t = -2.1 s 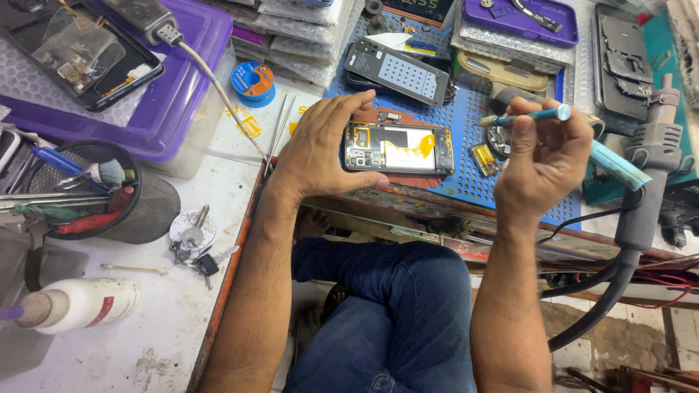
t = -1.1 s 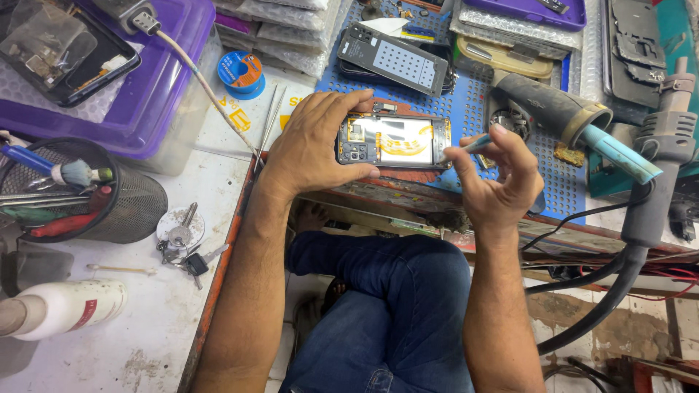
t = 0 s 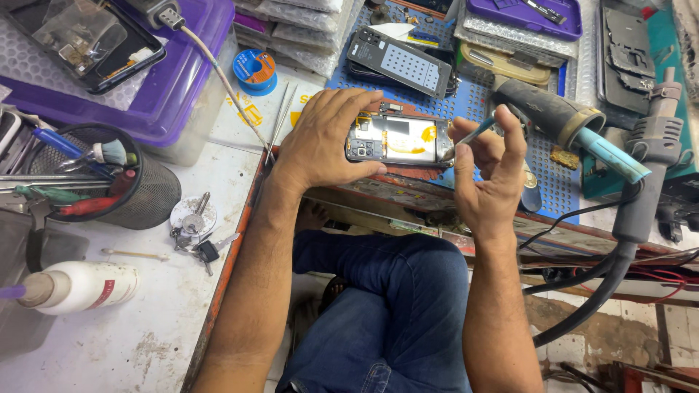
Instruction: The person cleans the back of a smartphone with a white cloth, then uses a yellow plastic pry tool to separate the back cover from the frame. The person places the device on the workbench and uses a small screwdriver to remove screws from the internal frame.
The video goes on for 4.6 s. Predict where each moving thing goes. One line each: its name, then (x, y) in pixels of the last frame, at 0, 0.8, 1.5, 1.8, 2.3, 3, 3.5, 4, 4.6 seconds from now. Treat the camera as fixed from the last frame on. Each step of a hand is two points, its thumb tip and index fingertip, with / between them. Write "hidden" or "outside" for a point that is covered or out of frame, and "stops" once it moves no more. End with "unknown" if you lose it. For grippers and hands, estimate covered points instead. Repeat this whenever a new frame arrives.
small blue precision screwdriver: (473, 134) (471, 137) (471, 135) (486, 138) (518, 131) (505, 135) (494, 142) (486, 150) (481, 141)
left hand: (380, 168)/(379, 90) (436, 171)/(437, 159) (439, 172)/(437, 161) (440, 175)/(436, 155) (416, 125)/(403, 121) (425, 133)/(417, 116) (445, 173)/(445, 154) stops
right hand: (456, 148)/(504, 110) (456, 140)/(500, 106) (447, 157)/(502, 119) (476, 145)/(533, 118) (504, 136)/(569, 128) (496, 139)/(553, 125) (487, 143)/(538, 121) (466, 152)/(519, 138) (476, 146)/(518, 111)

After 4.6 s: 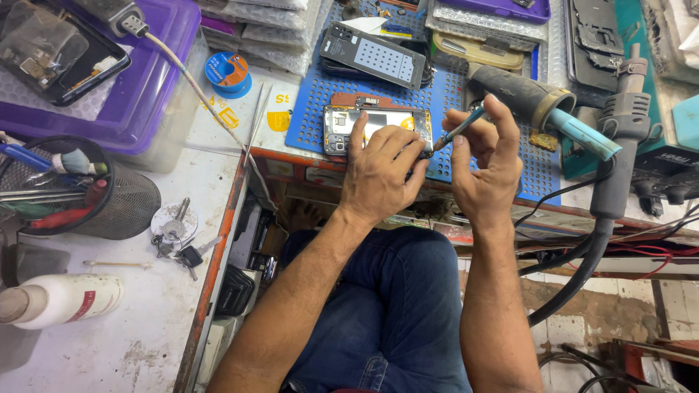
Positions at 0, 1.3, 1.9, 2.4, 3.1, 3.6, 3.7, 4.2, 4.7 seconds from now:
small blue precision screwdriver: (458, 130) (460, 132) (474, 130) (469, 116) (454, 112) (449, 104) (452, 109) (444, 106) (449, 104)
right hand: (454, 136)/(490, 98) (445, 135)/(495, 105) (464, 134)/(519, 108) (458, 123)/(517, 98) (433, 117)/(481, 92) (431, 117)/(478, 78) (437, 114)/(480, 79) (423, 125)/(474, 83) (439, 114)/(480, 73)

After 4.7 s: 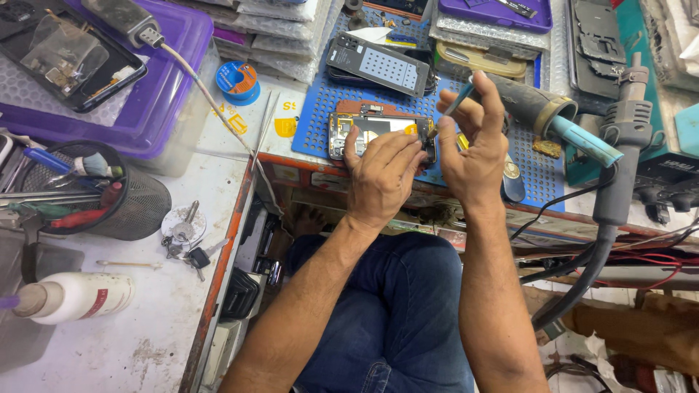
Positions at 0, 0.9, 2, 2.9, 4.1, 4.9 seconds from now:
small blue precision screwdriver: (452, 108) (457, 107) (471, 120) (458, 117) (464, 118) (470, 119)
right hand: (442, 118)/(482, 78) (437, 127)/(492, 84) (458, 125)/(510, 98) (448, 120)/(486, 89) (442, 127)/(491, 94) (460, 125)/(510, 98)

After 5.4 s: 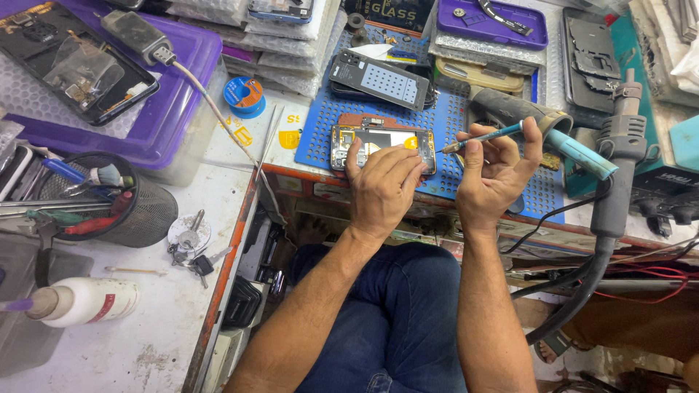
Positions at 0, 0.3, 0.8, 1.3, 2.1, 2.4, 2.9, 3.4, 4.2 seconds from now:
small blue precision screwdriver: (485, 138) (492, 135) (489, 137) (492, 138) (501, 139) (500, 141) (495, 138) (473, 134) (471, 132)
left hand: (426, 167)/(422, 162) (401, 119)/(393, 115) (389, 109)/(376, 110) (428, 154)/(425, 152) (448, 143)/(438, 145) (440, 155)/(434, 145) (421, 119)/(415, 104) (374, 104)/(378, 93) (384, 98)/(381, 86)
right hand: (473, 143)/(530, 125) (483, 142)/(541, 125) (478, 139)/(536, 122) (482, 141)/(542, 127) (487, 144)/(547, 132) (488, 144)/(548, 133) (485, 143)/(545, 130) (461, 139)/(511, 121) (459, 137)/(510, 118)

